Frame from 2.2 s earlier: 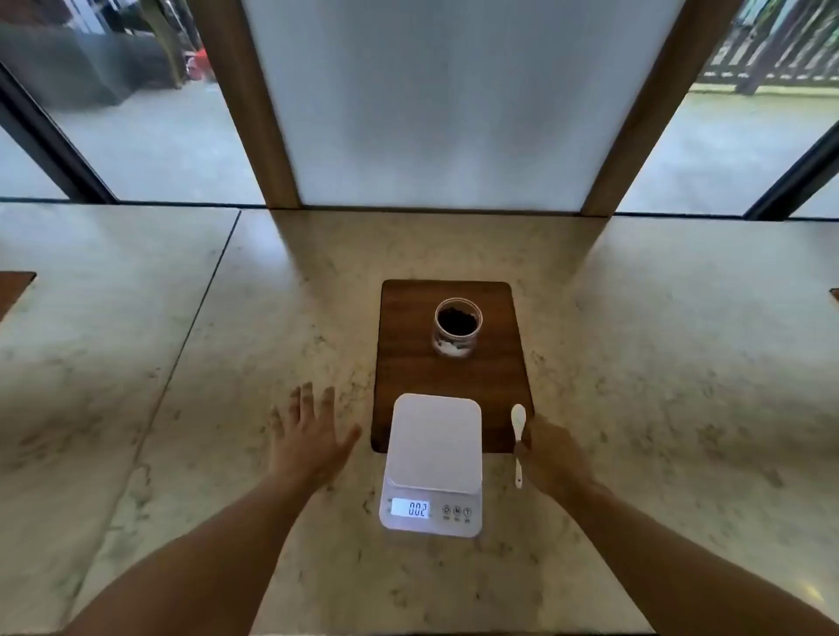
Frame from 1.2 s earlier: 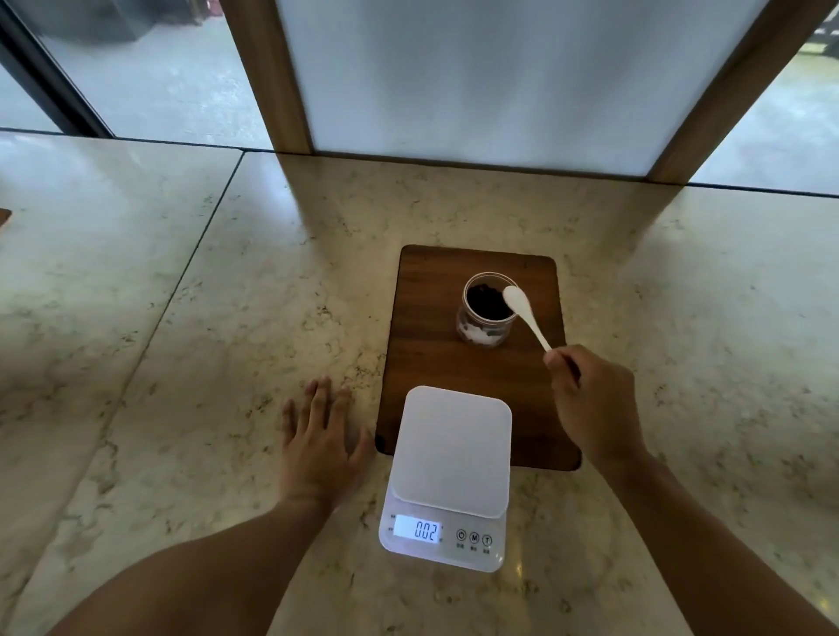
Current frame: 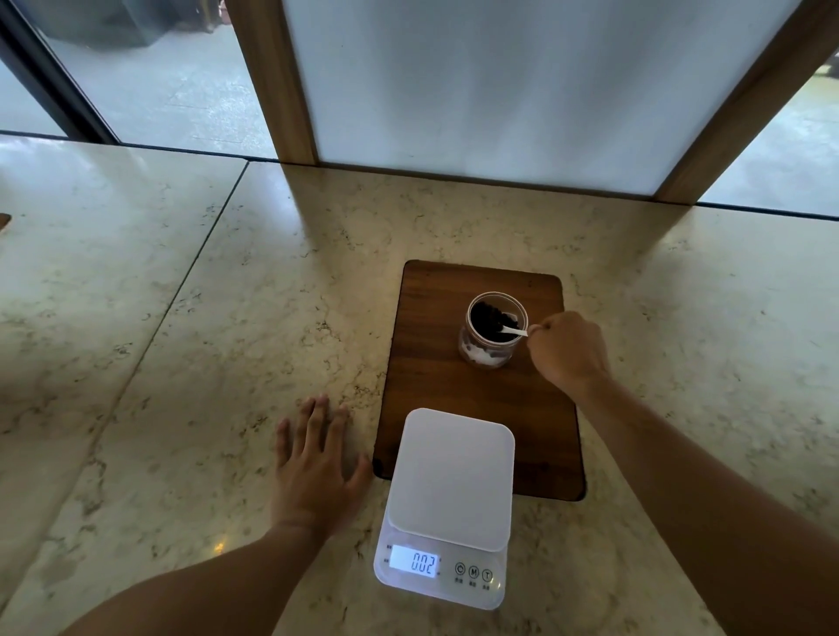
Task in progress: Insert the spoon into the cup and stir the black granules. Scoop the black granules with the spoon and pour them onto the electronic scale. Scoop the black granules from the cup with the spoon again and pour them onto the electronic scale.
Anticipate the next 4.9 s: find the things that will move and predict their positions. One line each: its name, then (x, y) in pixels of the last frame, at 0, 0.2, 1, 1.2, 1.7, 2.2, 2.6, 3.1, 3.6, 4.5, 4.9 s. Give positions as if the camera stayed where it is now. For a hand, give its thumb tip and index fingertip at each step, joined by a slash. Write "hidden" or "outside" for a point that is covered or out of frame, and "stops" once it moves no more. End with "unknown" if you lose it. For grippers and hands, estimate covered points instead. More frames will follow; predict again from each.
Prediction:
white plastic spoon: (515, 332) (514, 330) (515, 331) (519, 332) (513, 357) (496, 465) (483, 474) (490, 431) (522, 321) (510, 321) (511, 326)
spoonful of black beans: hidden hidden (492, 318) (496, 318) (487, 342) (469, 454) (453, 470) (448, 483) stops
right hand: (541, 329)/(536, 349) (541, 326)/(533, 349) (550, 339)/(542, 345) (549, 344)/(540, 352) (546, 362)/(538, 387) (533, 463)/(530, 492) (521, 475)/(512, 486) (533, 444)/(523, 448) (546, 324)/(544, 345) (535, 316)/(535, 318) (533, 313)/(538, 332)

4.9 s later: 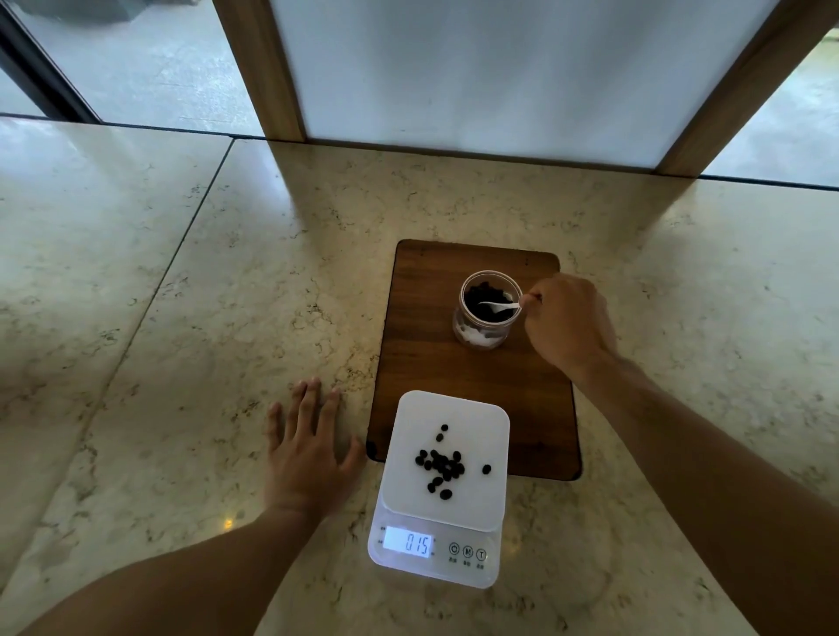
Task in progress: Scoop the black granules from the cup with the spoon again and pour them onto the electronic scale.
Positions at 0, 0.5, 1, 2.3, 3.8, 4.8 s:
white plastic spoon: (506, 306) (503, 308) (503, 304) (516, 305) (481, 442) (548, 441)
spoonful of black beans: hidden hidden (480, 299) (489, 297) (449, 443) (446, 449)
right hand: (529, 292)/(533, 311) (526, 302)/(530, 316) (531, 300)/(525, 314) (551, 310)/(543, 317) (519, 438)/(509, 447) (571, 480)/(558, 487)

